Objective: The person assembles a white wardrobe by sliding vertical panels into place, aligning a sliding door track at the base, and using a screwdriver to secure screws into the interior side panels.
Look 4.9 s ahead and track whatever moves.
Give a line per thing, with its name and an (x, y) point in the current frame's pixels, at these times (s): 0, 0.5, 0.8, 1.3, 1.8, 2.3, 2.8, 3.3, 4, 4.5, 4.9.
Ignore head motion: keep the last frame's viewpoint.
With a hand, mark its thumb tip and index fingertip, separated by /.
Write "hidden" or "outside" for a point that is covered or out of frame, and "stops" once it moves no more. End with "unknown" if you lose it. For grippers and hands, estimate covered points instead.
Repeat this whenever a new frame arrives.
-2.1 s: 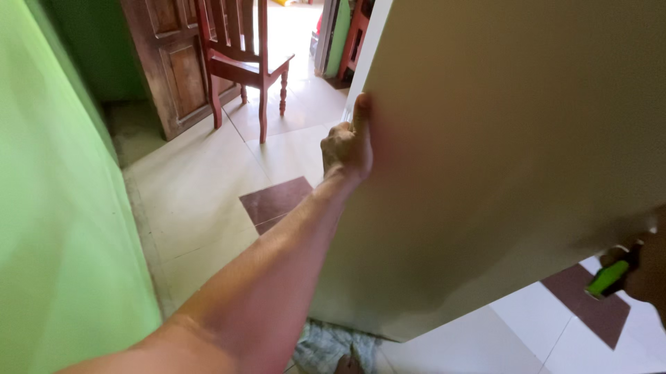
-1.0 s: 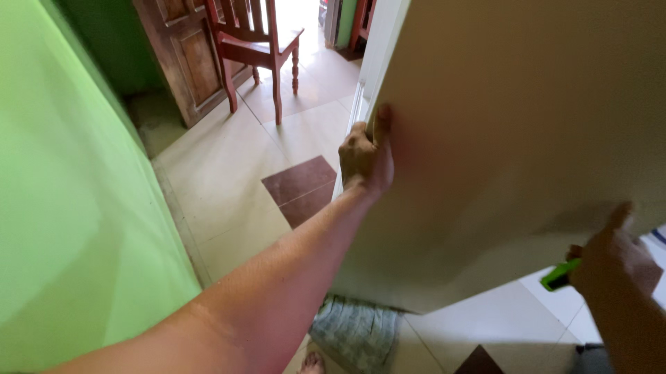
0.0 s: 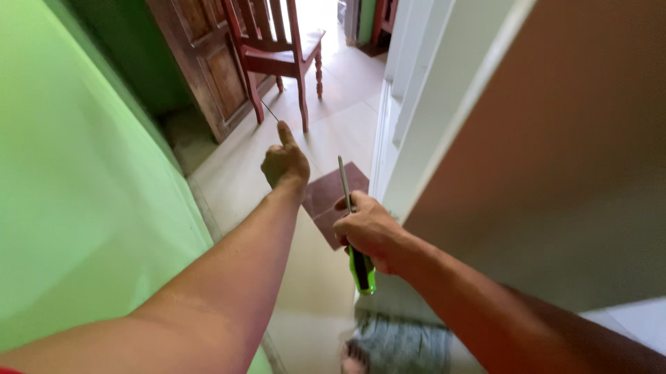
green and black screwdriver: (356, 244) (322, 184) (319, 148) (334, 138) (342, 116) (330, 107) (327, 97) (319, 121) (306, 230) (331, 357) (324, 358)
left hand: (278, 121)/(298, 156) (308, 92)/(314, 124) (312, 78)/(315, 108) (308, 60)/(306, 86) (329, 69)/(322, 88) (344, 59)/(331, 74) (339, 61)/(328, 75) (341, 82)/(329, 94) (348, 171)/(347, 172) (378, 254)/(379, 251) (383, 267)/(401, 262)
right hand: (341, 233)/(336, 210) (316, 170)/(319, 167) (313, 137)/(320, 134) (333, 129)/(334, 129) (343, 108)/(345, 110) (338, 99)/(338, 105) (331, 91)/(334, 96) (323, 114)/(327, 122) (313, 225)/(311, 228) (327, 345)/(330, 353) (321, 351)/(322, 354)

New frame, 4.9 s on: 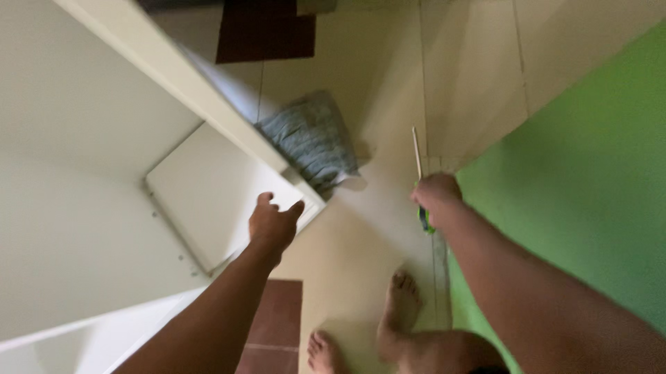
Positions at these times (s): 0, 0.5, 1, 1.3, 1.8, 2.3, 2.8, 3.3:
green and black screwdriver: (423, 195) (425, 182) (403, 243) (384, 219) (343, 190) (328, 184) (329, 172) (334, 159)
left hand: (303, 204)/(273, 196) (320, 164)/(292, 153) (259, 263)/(234, 248) (266, 259)/(255, 269) (288, 235)/(291, 236) (284, 222)/(286, 222) (285, 218)/(287, 218) (287, 212)/(290, 213)
right hand: (421, 204)/(422, 200) (418, 182)/(422, 178) (392, 258)/(396, 254) (376, 270)/(379, 269) (330, 172)/(337, 181) (307, 169)/(317, 166) (310, 161)/(318, 157) (320, 143)/(326, 145)

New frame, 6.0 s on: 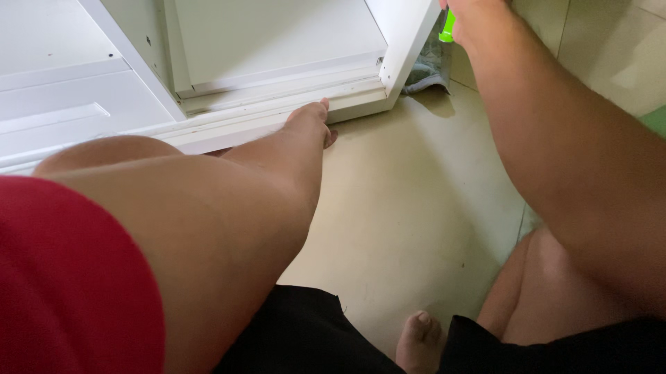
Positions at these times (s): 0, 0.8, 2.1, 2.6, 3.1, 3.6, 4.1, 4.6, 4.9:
green and black screwdriver: hidden (423, 176) (349, 154) stops
left hand: (324, 100)/(315, 110) (321, 121)/(316, 117) (343, 118)/(331, 108) (344, 123)/(330, 112) (345, 105)/(305, 82) (347, 110)/(308, 86) (336, 126)/(309, 99) (291, 105)/(271, 125) (285, 97)/(283, 121)

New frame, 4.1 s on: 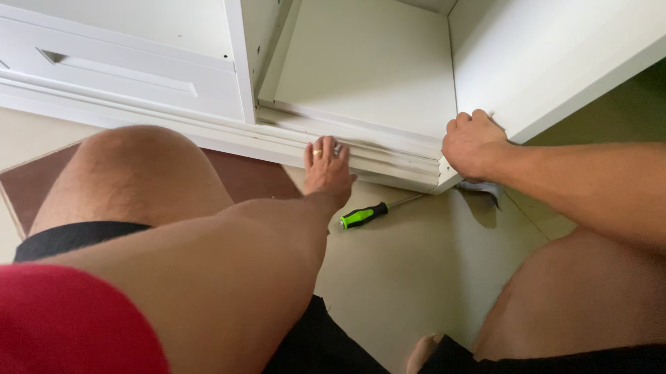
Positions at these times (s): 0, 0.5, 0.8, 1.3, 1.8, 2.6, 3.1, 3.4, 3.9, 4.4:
left hand: (357, 176)/(342, 143) (324, 144)/(299, 153) (322, 136)/(311, 154) (322, 135)/(317, 153) (324, 135)/(317, 152) (308, 145)/(312, 166) (282, 151)/(229, 153) (281, 153)/(224, 140) (282, 164)/(244, 131) (281, 144)/(262, 138)
right hand: (472, 160)/(469, 148) (468, 156)/(463, 159) (465, 158)/(463, 164) (469, 151)/(464, 150) (476, 166)/(469, 164) (395, 168)/(410, 156) (349, 181)/(347, 152) (344, 189)/(337, 157) (337, 181)/(333, 157) (325, 172)/(336, 163)

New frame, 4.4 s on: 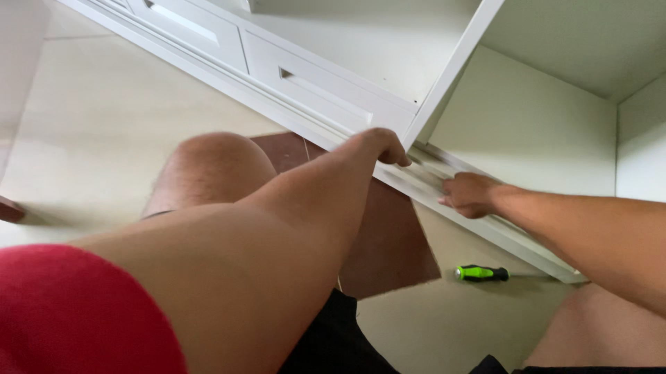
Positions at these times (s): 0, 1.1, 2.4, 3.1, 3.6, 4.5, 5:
left hand: (405, 164)/(386, 155) (328, 143)/(308, 133) (288, 93)/(263, 105) (290, 110)/(271, 122) outside outside outside
right hand: (439, 201)/(450, 195) (443, 210)/(453, 211) (326, 103)/(358, 101) (329, 102)/(365, 103) (313, 93)/(356, 89) (353, 108)/(378, 101) (344, 99)/(370, 107)

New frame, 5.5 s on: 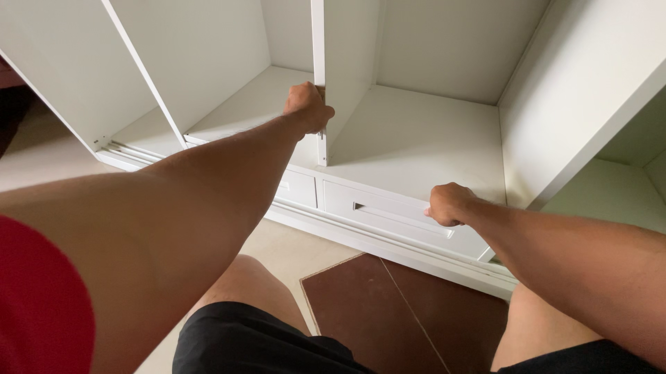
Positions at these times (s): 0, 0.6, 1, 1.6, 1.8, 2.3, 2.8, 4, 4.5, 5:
left hand: (327, 114)/(321, 109) (325, 111)/(323, 107) (325, 111)/(320, 110) (325, 111)/(325, 106) (322, 109)/(324, 103) (327, 106)/(329, 100) (324, 105)/(327, 100) (281, 94)/(280, 90) outside unknown
right hand: (425, 211)/(450, 218) (427, 215)/(449, 220) (426, 213)/(447, 217) (426, 217)/(443, 212) (442, 198)/(453, 207) (470, 193)/(464, 203) (463, 195)/(456, 204) (415, 124)/(415, 146) outside unknown

